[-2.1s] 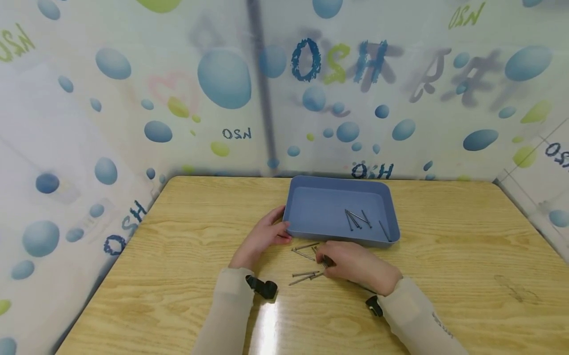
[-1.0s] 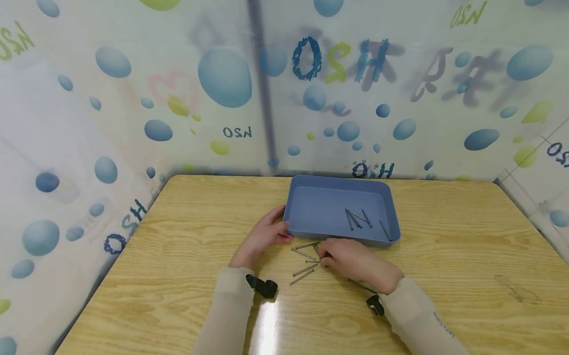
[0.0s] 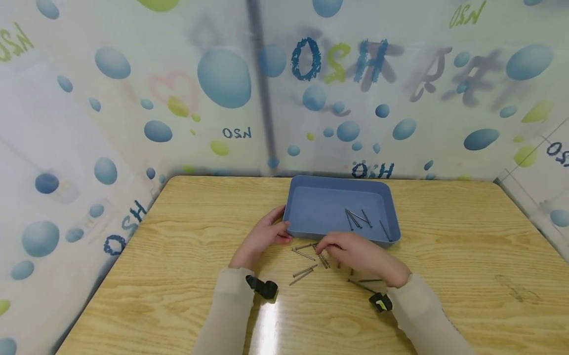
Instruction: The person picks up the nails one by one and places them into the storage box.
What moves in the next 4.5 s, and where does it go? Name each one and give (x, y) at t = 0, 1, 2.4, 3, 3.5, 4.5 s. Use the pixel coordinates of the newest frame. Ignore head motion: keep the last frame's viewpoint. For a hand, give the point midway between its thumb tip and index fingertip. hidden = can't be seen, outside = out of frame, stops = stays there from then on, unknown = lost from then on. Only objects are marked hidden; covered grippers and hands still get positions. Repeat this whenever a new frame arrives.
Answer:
gray metal nail: (316, 249) (340, 217) (348, 220) (347, 219) (346, 218) (353, 221)
right hand: (316, 250) (332, 231) (346, 223) (344, 229) stops

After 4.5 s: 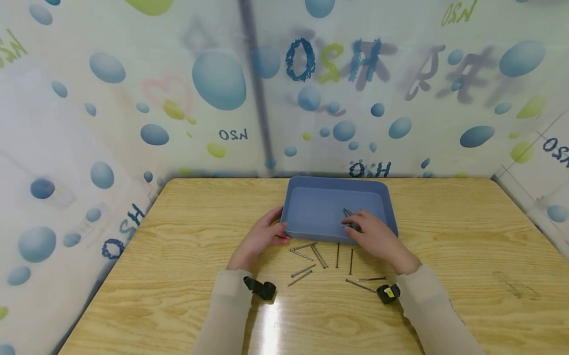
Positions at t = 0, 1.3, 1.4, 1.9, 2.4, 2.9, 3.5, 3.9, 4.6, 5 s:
gray metal nail: (318, 256) (318, 256) (318, 256) (318, 256) (320, 260) (316, 250) (317, 249) (318, 248) (322, 246) (326, 244)
right hand: (339, 227) (316, 241) (315, 245) (311, 260) (311, 269) (316, 266) (317, 268) (318, 266) (321, 266) (323, 267)

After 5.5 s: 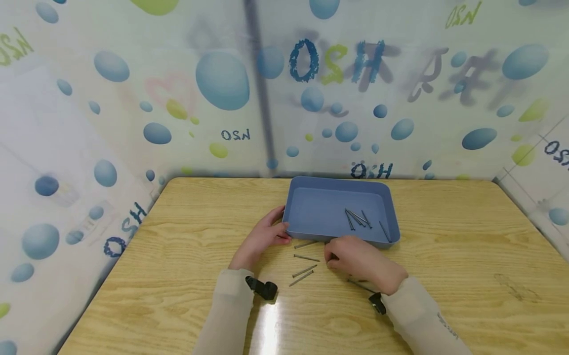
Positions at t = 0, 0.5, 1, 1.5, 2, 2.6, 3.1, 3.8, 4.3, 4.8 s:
gray metal nail: (326, 245) (326, 247) (334, 229) (350, 216) (359, 216) (364, 216) (369, 215) stops
right hand: (323, 265) (325, 257) (335, 237) (345, 227) (355, 226) (358, 229) (360, 232) (360, 233) (358, 231) (353, 227)

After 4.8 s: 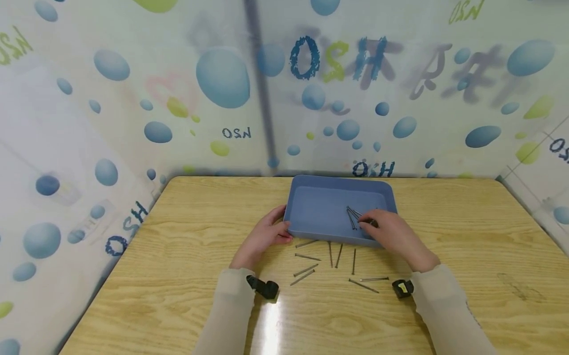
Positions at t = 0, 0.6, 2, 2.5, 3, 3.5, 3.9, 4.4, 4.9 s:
right hand: (354, 226) (335, 234) (320, 261) (320, 264) (321, 264) stops

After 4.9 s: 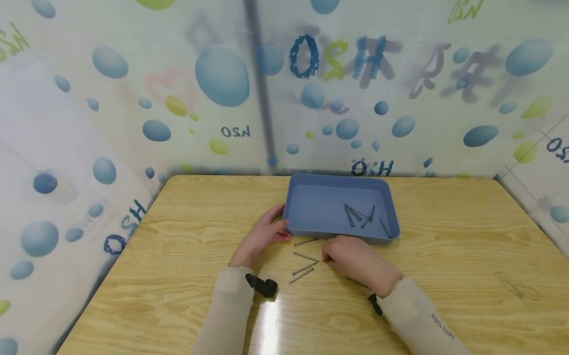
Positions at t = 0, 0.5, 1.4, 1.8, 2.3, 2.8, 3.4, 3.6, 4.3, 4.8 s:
gray metal nail: (325, 260) (327, 256) (344, 219) (345, 216) (350, 217) stops
right hand: (324, 262) (325, 259) (336, 224) (338, 221) (341, 223) (344, 220) (342, 221) (340, 222) (329, 238) (335, 270)

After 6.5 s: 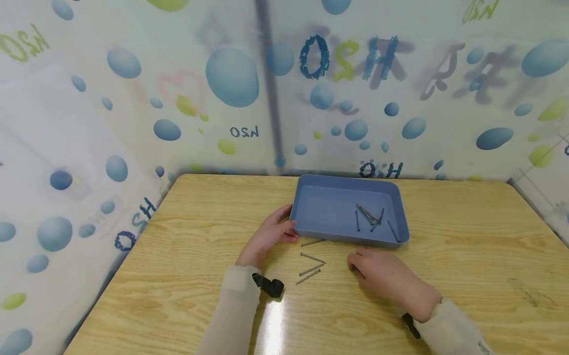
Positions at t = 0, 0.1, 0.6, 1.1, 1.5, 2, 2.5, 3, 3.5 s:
gray metal nail: (354, 270) (354, 270) (354, 269) (355, 252) (353, 226) (351, 214) (355, 217) (354, 220) (349, 221)
right hand: (350, 273) (350, 272) (348, 269) (348, 254) (344, 228) (340, 206) (349, 207) stops

